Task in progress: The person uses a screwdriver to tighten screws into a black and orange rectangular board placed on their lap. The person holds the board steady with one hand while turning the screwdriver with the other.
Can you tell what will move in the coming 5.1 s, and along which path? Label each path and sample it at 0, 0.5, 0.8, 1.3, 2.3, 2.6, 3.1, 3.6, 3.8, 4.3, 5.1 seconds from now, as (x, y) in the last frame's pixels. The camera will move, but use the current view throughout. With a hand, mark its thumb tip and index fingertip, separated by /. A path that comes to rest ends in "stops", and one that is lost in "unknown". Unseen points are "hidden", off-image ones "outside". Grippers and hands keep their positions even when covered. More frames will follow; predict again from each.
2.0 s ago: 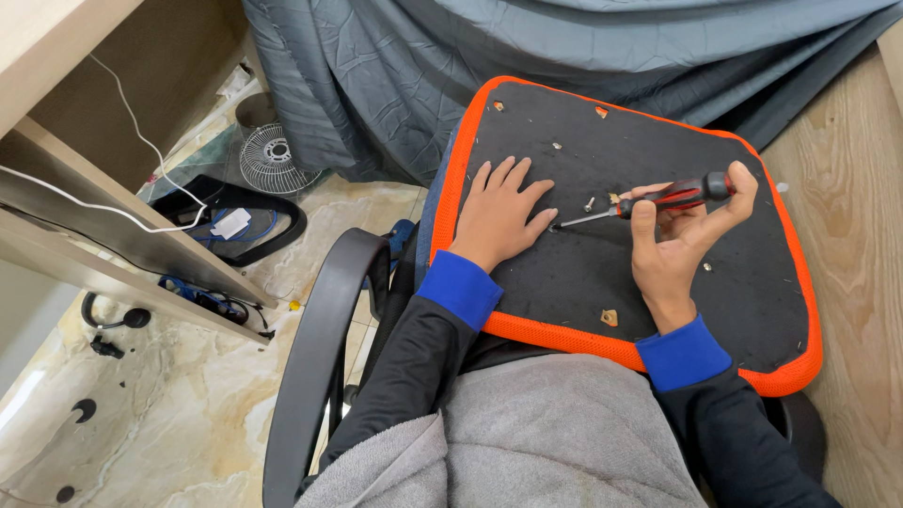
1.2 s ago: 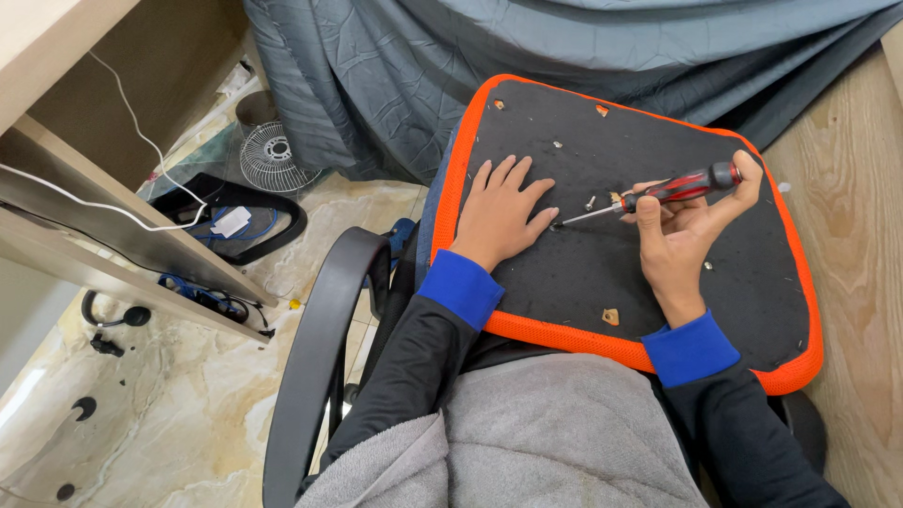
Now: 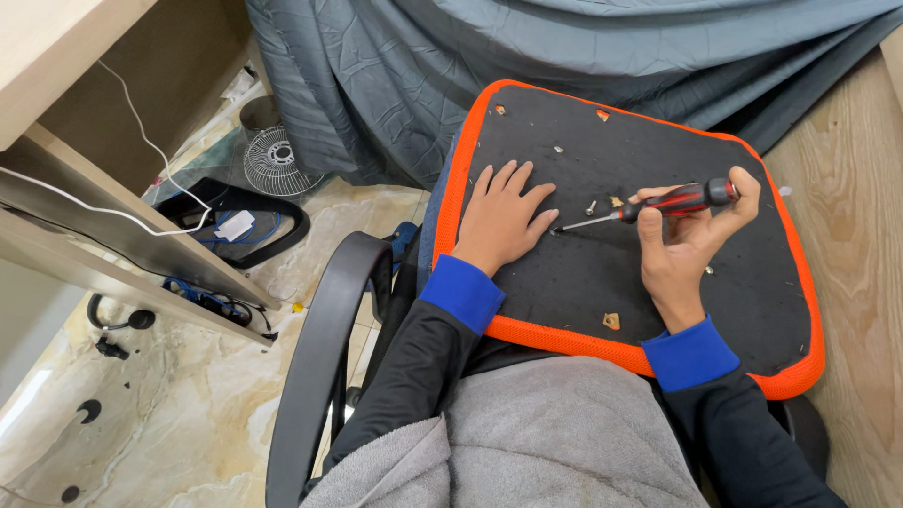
right hand: (645, 205)/(730, 172) (650, 199)/(738, 162) (647, 196)/(735, 161) (657, 197)/(743, 163) (657, 198)/(744, 162) (659, 204)/(748, 165) (652, 203)/(742, 171) stops

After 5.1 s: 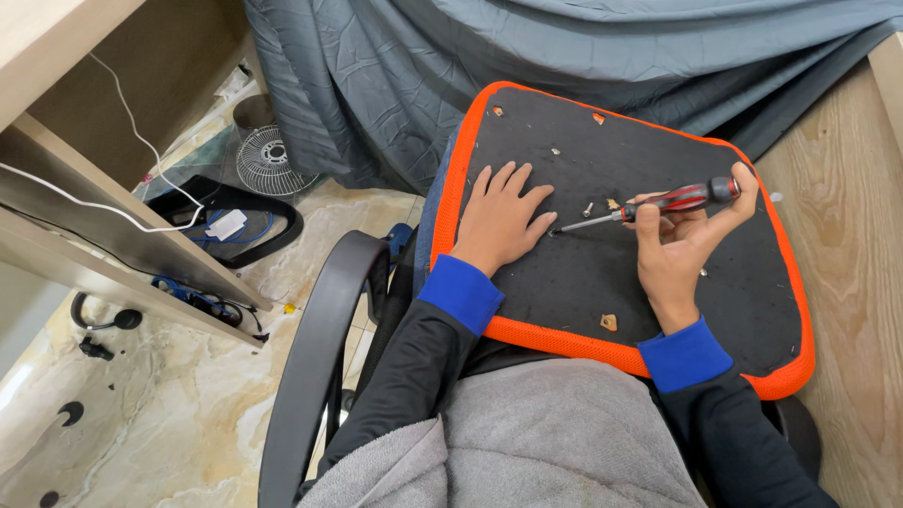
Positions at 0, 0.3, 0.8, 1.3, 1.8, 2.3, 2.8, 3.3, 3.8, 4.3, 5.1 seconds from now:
red and black screwdriver: (666, 202) (668, 200) (667, 203) (670, 200) (668, 201) (669, 201) (667, 198) (673, 201) (670, 199) (675, 205) (821, 230)
left hand: (552, 216)/(547, 187) (553, 217)/(549, 188) (554, 217)/(549, 188) (555, 217)/(550, 188) (554, 219)/(550, 189) (554, 218)/(549, 189) (554, 218)/(549, 188) (555, 217)/(551, 188) (554, 218)/(549, 189) (555, 217)/(551, 188) (628, 287)/(638, 248)
right hand: (646, 202)/(733, 171) (649, 204)/(740, 173) (656, 204)/(739, 172) (656, 207)/(741, 174) (655, 211)/(739, 176) (658, 210)/(739, 172) (652, 204)/(738, 170) (652, 200)/(736, 170) (659, 201)/(740, 166) (654, 203)/(734, 174) (789, 243)/(902, 239)

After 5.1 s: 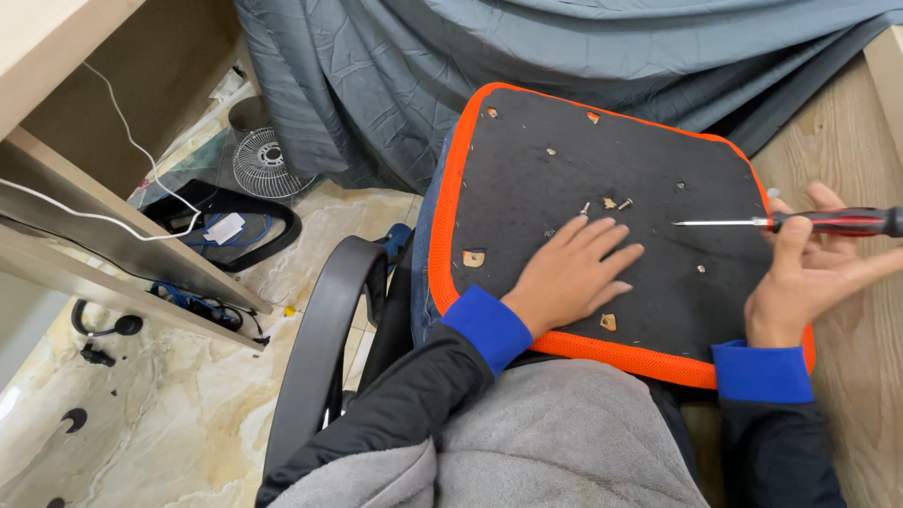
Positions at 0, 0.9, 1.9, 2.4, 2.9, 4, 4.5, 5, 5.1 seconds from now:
red and black screwdriver: (815, 223) (823, 237) (806, 233) (737, 217) (730, 182) (711, 166) (713, 178) stops
silver screw: (584, 209) hidden hidden hidden (542, 189) stops
silver screw: (625, 203) hidden hidden hidden (574, 171) stops
left hand: (623, 285)/(633, 246) (640, 229)/(622, 184) (615, 217)/(583, 166) (623, 227)/(606, 185) (616, 228)/(604, 187) (624, 232)/(622, 185) (627, 232)/(603, 185) stops
right hand: (783, 237)/(897, 230) (802, 241)/outside (787, 243)/(894, 237) (718, 221)/(807, 195) (709, 198)/(808, 170) (698, 177)/(780, 149) (697, 180)/(781, 154) (704, 187)/(783, 159) (702, 188)/(782, 160)

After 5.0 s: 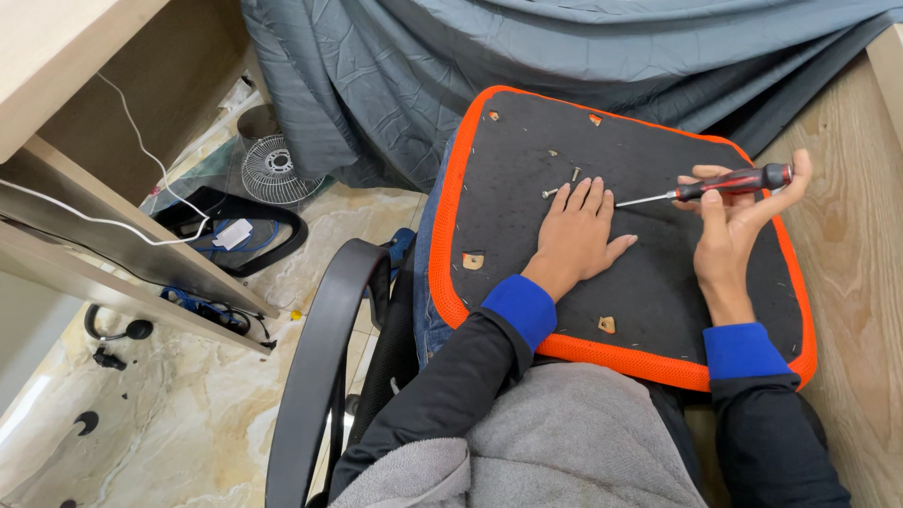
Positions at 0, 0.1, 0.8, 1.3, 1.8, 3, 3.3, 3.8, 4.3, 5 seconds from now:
red and black screwdriver: (721, 185) (719, 185) (721, 194) (722, 188) (719, 194) (713, 196) (717, 197) (690, 189) (701, 188) (705, 191)
left hand: (632, 239)/(606, 191) (632, 239)/(607, 191) (631, 241)/(608, 193) (634, 246)/(622, 193) (631, 242)/(617, 191) (610, 222)/(587, 181) (610, 222)/(588, 182) (612, 223)/(589, 182) (617, 227)/(589, 180) (618, 227)/(592, 182)
right hand: (710, 193)/(791, 164) (708, 193)/(789, 166) (719, 194)/(794, 169) (725, 193)/(795, 166) (722, 191)/(779, 169) (730, 186)/(742, 174) (734, 188)/(751, 181) (705, 192)/(715, 175) (722, 184)/(728, 167) (740, 190)/(748, 163)

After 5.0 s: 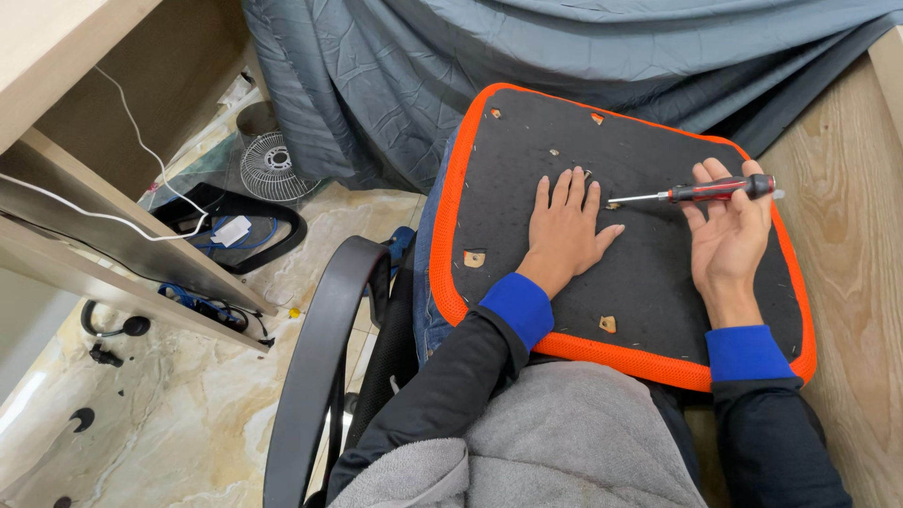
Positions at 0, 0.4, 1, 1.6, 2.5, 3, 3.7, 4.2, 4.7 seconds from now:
right hand: (742, 190)/(750, 162) (736, 184)/(741, 162) (729, 177)/(726, 166) (741, 183)/(728, 169) (747, 184)/(732, 163) (736, 179)/(729, 166) (740, 183)/(716, 176) (740, 182)/(729, 162) (735, 180)/(729, 166)

